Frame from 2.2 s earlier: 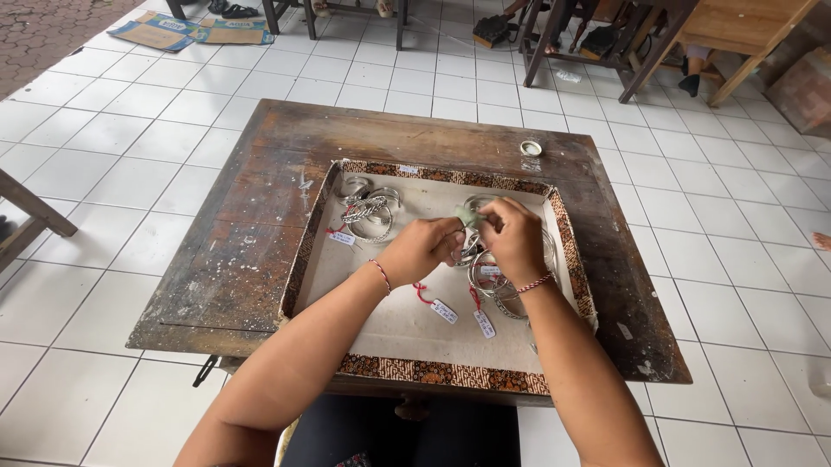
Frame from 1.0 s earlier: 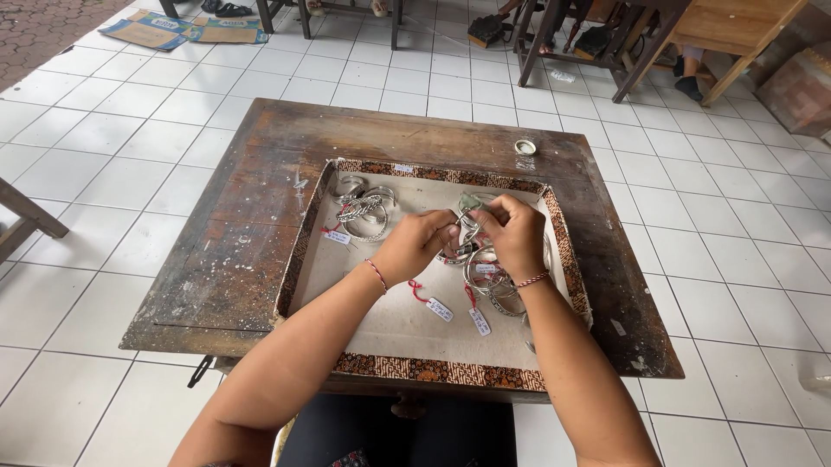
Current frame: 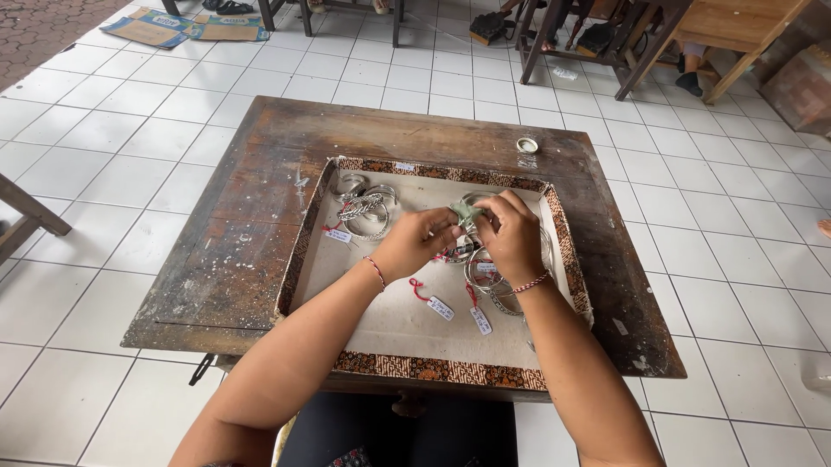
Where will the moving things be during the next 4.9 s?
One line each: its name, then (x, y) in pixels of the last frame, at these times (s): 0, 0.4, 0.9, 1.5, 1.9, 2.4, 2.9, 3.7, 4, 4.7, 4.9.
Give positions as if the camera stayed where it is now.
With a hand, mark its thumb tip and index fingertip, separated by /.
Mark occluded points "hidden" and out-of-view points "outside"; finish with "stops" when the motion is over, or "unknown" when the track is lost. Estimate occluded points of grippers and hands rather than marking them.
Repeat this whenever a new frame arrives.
left hand: (456, 230)/(458, 230) (461, 232)/(460, 240) (462, 233)/(466, 229) (456, 230)/(460, 236) (458, 233)/(458, 242) (456, 221)/(458, 229) (453, 226)/(452, 238) (457, 229)/(459, 237) (455, 233)/(458, 240) (456, 223)/(458, 238) (457, 231)/(453, 247)

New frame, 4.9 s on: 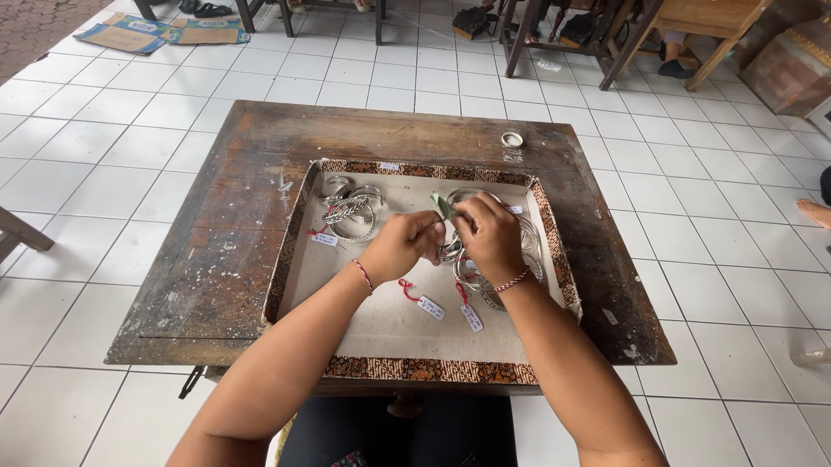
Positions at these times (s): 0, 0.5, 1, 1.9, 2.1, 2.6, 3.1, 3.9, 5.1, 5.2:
green polishing cloth: (443, 206) (454, 201) (445, 205) (447, 209) (440, 216) (449, 206) (466, 193) (482, 186) (451, 218) (450, 221)
left hand: (442, 229)/(439, 245) (451, 236)/(449, 244) (444, 225)/(442, 243) (433, 216)/(435, 236) (438, 231)/(434, 247) (429, 209)/(437, 228) (435, 210)/(439, 225) (443, 217)/(433, 244) stops
right hand: (453, 214)/(456, 209) (459, 203)/(467, 202) (455, 212)/(455, 203) (450, 207)/(456, 214) (450, 217)/(451, 219) (451, 206)/(453, 210) (466, 193)/(467, 197) (472, 194)/(479, 187) (452, 202)/(441, 204) (450, 204)/(441, 211)

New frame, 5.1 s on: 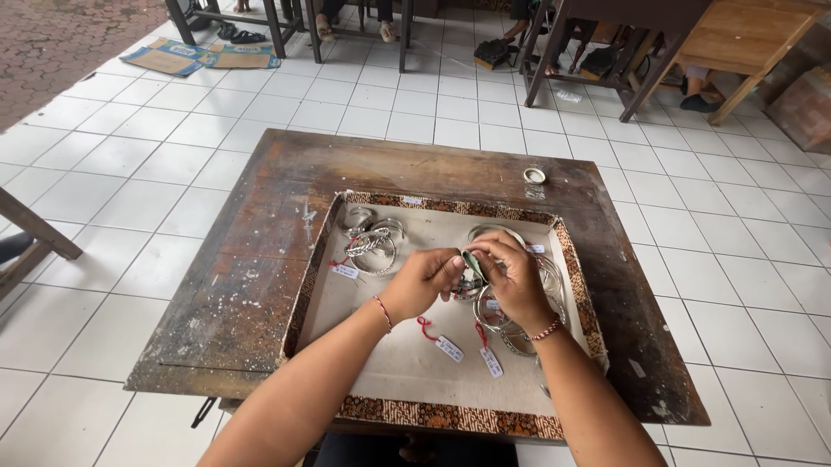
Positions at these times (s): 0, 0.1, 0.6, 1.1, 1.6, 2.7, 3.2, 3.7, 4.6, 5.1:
green polishing cloth: (473, 263) (472, 266) (471, 274) (487, 264) (470, 270) (467, 279) (469, 277) (468, 279) (465, 284) (468, 286)
thin silver bangle: (465, 263) (464, 265) (465, 261) (469, 258) (460, 260) (459, 262) (450, 255) (451, 258) stops
left hand: (462, 257)/(456, 284) (460, 260)/(456, 283) (460, 253)/(454, 265) (455, 254)/(460, 259) (453, 258)/(454, 261) (460, 256)/(453, 265) (435, 231)/(439, 250) (438, 232)/(440, 253) (457, 254)/(447, 275) (451, 242)/(451, 262)
right hand: (474, 248)/(463, 248) (472, 249)/(463, 255) (476, 259)/(466, 264) (488, 250)/(476, 262) (477, 249)/(462, 259) (466, 259)/(466, 277) (467, 259)/(462, 273) (464, 263)/(463, 277) stops

